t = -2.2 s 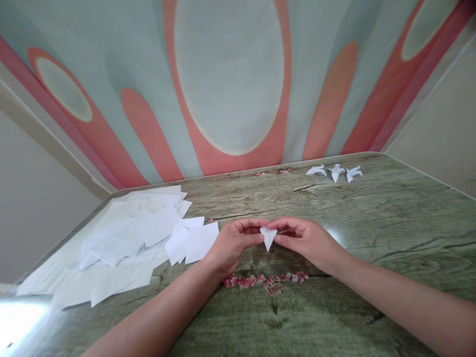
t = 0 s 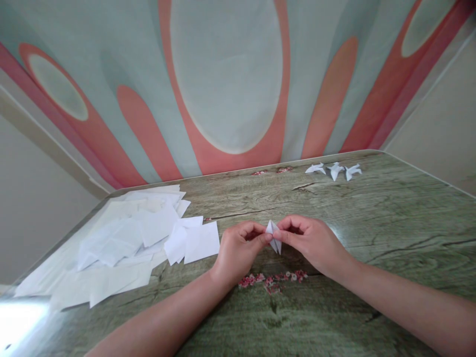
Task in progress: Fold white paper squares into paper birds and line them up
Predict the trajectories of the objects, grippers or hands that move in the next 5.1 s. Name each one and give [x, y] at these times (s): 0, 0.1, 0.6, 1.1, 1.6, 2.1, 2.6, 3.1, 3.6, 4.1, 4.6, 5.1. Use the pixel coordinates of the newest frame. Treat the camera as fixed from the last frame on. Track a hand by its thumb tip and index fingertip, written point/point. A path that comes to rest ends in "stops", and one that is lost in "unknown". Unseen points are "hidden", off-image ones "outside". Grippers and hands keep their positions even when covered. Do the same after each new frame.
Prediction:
white folded paper bird: [274, 236] [273, 235] [267, 227] [262, 226] [268, 236] [269, 234] [267, 234] [270, 229] [274, 236] [269, 230] stops
left hand: [274, 235]/[271, 239] [273, 232]/[270, 235] [269, 227]/[268, 229] [261, 223]/[260, 218] [265, 228]/[267, 225] [269, 237]/[265, 224] [268, 230]/[263, 233] [274, 234]/[269, 233] [275, 236]/[271, 244] [268, 229]/[262, 228] stops
right hand: [274, 231]/[276, 238] [276, 227]/[273, 233] [276, 237]/[263, 222] [276, 240]/[263, 226] [277, 236]/[265, 229] [278, 233]/[266, 226] [274, 234]/[269, 230] [276, 230]/[275, 223] [273, 234]/[274, 239] [276, 229]/[267, 232] [277, 232]/[267, 224] [279, 227]/[276, 224]

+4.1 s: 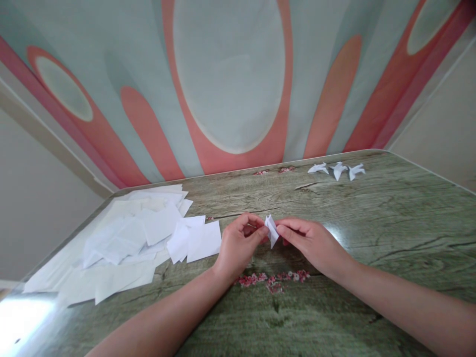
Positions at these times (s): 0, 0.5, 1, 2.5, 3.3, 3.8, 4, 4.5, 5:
left hand: [270, 229]/[264, 228] [270, 231]/[266, 228] [271, 229]/[265, 228] [279, 236]/[273, 229] [272, 229]/[265, 224] [275, 236]/[272, 238] [275, 243]/[275, 250] [275, 238]/[268, 242] [273, 232]/[266, 216]
right hand: [278, 229]/[269, 231] [279, 232]/[270, 223] [281, 227]/[278, 224] [278, 230]/[281, 225] [275, 234]/[269, 229] [278, 233]/[279, 237] [281, 235]/[281, 237] [279, 234]/[283, 237] [279, 233]/[276, 222]

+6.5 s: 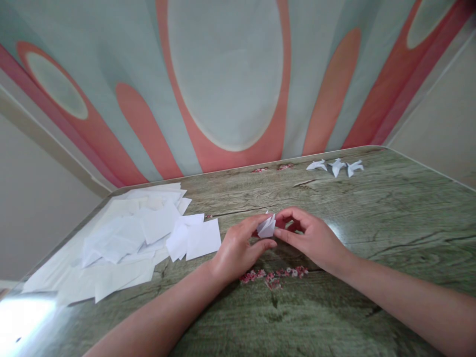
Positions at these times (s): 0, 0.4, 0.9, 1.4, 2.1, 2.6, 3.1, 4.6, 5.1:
white folded paper bird: [267, 227] [272, 225] [276, 194] [275, 172] [276, 185] [280, 186] [275, 181] [275, 185] [277, 185]
left hand: [274, 245]/[272, 217] [267, 231]/[278, 211] [269, 198]/[269, 191] [271, 179]/[274, 172] [276, 189]/[274, 196] [275, 179]/[276, 184] [268, 182]/[270, 174] [274, 184]/[270, 176] [272, 183]/[272, 178]
right hand: [276, 231]/[274, 223] [276, 229]/[275, 230] [288, 195]/[282, 195] [282, 170]/[279, 169] [280, 190]/[278, 194] [287, 183]/[284, 188] [292, 183]/[277, 176] [289, 189]/[276, 173] [296, 180]/[278, 173]

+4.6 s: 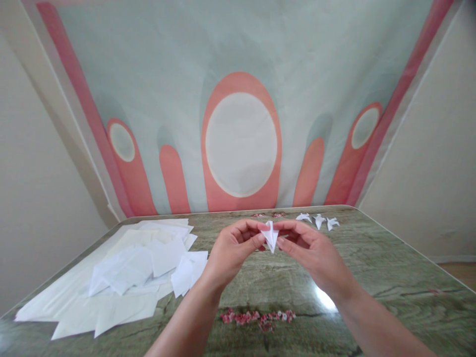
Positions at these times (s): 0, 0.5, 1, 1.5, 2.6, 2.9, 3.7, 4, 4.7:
right hand: [278, 240]/[272, 229] [282, 236]/[273, 229] [277, 240]/[269, 231] [273, 243]/[269, 230] [281, 240]/[269, 232] [280, 235]/[276, 238] [277, 240]/[276, 237] [281, 235]/[278, 233] [281, 232]/[274, 231]

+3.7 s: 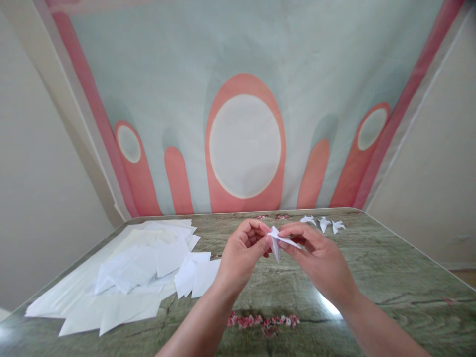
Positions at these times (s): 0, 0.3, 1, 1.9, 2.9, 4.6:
white folded paper bird: [276, 241] [280, 241] [281, 236] [283, 235] [274, 231] [297, 220]
left hand: [274, 236]/[268, 233] [279, 245]/[273, 232] [273, 235]/[272, 235] [273, 245]/[284, 237] [272, 238]/[273, 240] unknown
right hand: [282, 242]/[280, 240] [285, 237]/[283, 235] [285, 235]/[278, 233] [283, 236]/[281, 241] [282, 237]/[280, 237] [300, 227]/[300, 223]

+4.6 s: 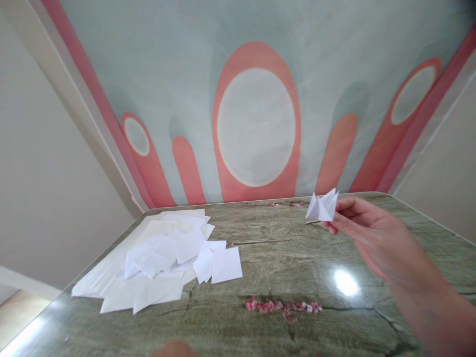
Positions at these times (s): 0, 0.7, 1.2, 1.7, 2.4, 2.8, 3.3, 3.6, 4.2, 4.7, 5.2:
white folded paper bird: [323, 207] [304, 226] [296, 226] [293, 223] [295, 223] [294, 222] [298, 222] [296, 222] [295, 229] [297, 225] [293, 221]
right hand: [327, 216]/[326, 211] [307, 232]/[303, 226] [305, 233]/[300, 224] [306, 231]/[304, 220] [304, 231]/[302, 215] [306, 232]/[306, 216] [307, 233]/[301, 233] [307, 232]/[303, 228] [308, 235]/[302, 231] [305, 230]/[299, 222] [304, 231]/[301, 224]

